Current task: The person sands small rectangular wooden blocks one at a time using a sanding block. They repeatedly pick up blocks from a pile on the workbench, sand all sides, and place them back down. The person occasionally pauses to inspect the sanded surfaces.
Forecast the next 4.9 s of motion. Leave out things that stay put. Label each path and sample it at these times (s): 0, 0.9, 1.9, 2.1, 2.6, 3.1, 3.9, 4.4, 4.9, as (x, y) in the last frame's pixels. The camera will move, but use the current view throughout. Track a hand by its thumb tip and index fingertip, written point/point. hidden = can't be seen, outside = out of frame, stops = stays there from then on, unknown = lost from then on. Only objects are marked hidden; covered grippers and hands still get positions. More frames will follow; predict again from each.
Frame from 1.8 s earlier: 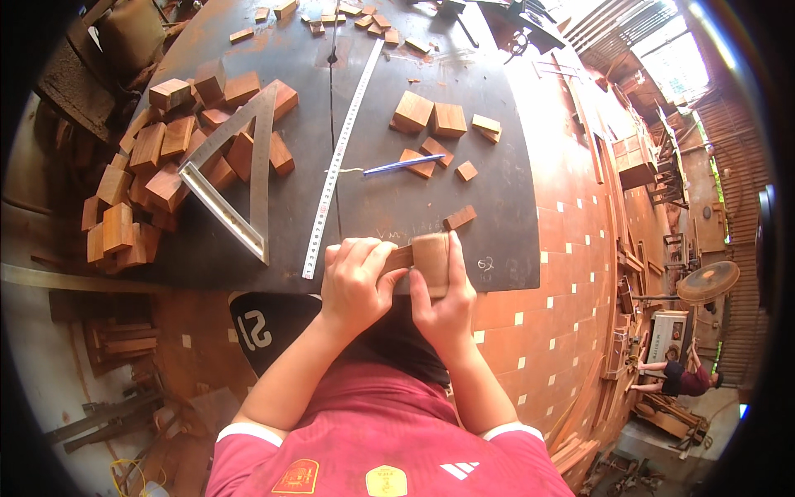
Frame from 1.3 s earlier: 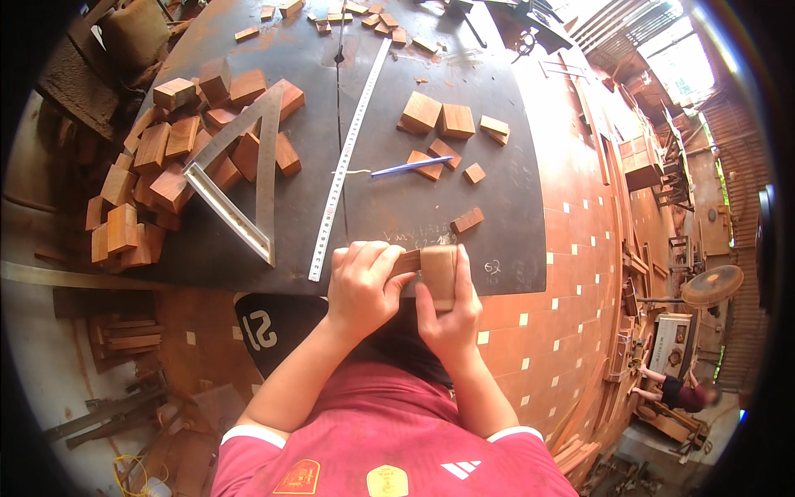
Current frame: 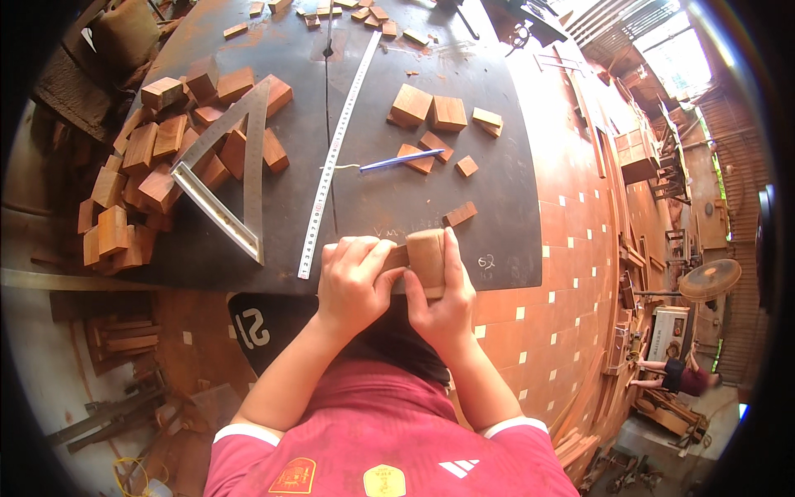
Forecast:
small rectangular wooden block: (394, 257) (396, 255) (395, 256) (392, 249) (392, 248) (392, 250) (364, 268) (321, 255) (183, 361)
sandpaper-wrapped sanding block: (426, 261) (431, 278) (429, 266) (427, 265) (423, 260) (420, 275) (386, 270) (474, 277) (453, 302)
left hand: (396, 271)/(390, 246) (397, 267)/(390, 243) (395, 268)/(389, 245) (393, 262)/(384, 239) (391, 261)/(385, 238) (390, 262)/(385, 238) (378, 270)/(365, 248) (307, 269)/(302, 255) (183, 378)/(189, 353)
right hand: (407, 279)/(450, 233) (411, 289)/(454, 244) (410, 281)/(454, 235) (408, 280)/(453, 234) (401, 275)/(447, 231) (400, 285)/(444, 241) (382, 285)/(403, 231) (455, 289)/(490, 253) (443, 318)/(463, 278)

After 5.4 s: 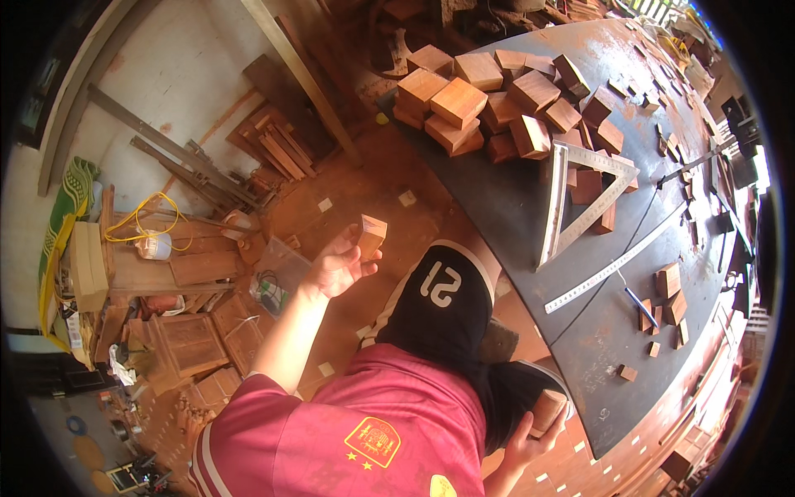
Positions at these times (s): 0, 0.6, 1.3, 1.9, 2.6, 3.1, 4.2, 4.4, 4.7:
small rectangular wooden block: (370, 237) (346, 232) (484, 252) (592, 332) (593, 338) (594, 342) stops
sandpaper-wrapped sanding block: (547, 413) (540, 400) (524, 390) (589, 396) (603, 367) (596, 379) (603, 367) (605, 367) (591, 380)
left hand: (353, 249)/(365, 226) (343, 243)/(340, 222) (473, 269)/(483, 234) (584, 343)/(602, 318) (586, 347)/(598, 328) (587, 350)/(598, 331) stops
right hand: (529, 413)/(567, 403) (523, 401)/(559, 388) (507, 391)/(546, 384) (569, 393)/(613, 390) (582, 364)/(630, 355) (576, 376)/(625, 364) (582, 370)/(626, 353) (586, 366)/(629, 346) (575, 379)/(619, 362)

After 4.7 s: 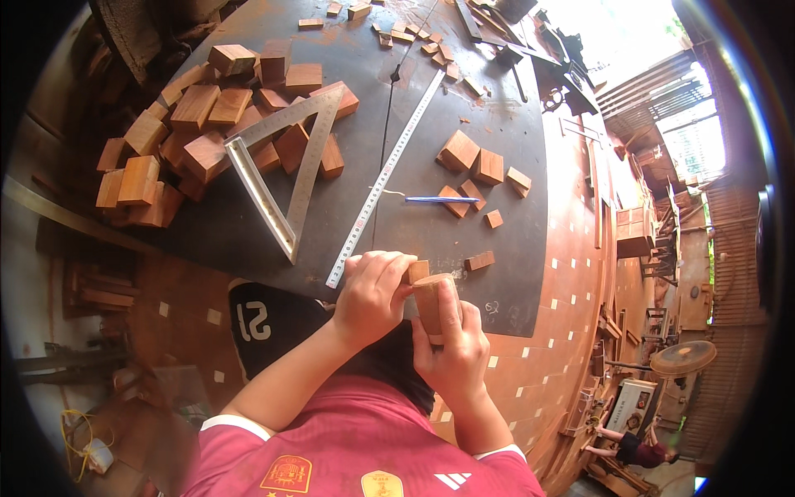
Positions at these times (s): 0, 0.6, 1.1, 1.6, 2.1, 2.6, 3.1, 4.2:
sandpaper-wrapped sanding block: (434, 307) (446, 275) (448, 279) (451, 296) (446, 307) (452, 303) (453, 285) (485, 280)
right hand: (420, 315)/(446, 273) (429, 289)/(463, 246) (435, 290)/(469, 250) (430, 305)/(472, 266) (428, 311)/(466, 275) (431, 307)/(474, 271) (432, 296)/(474, 257) (467, 288)/(503, 255)

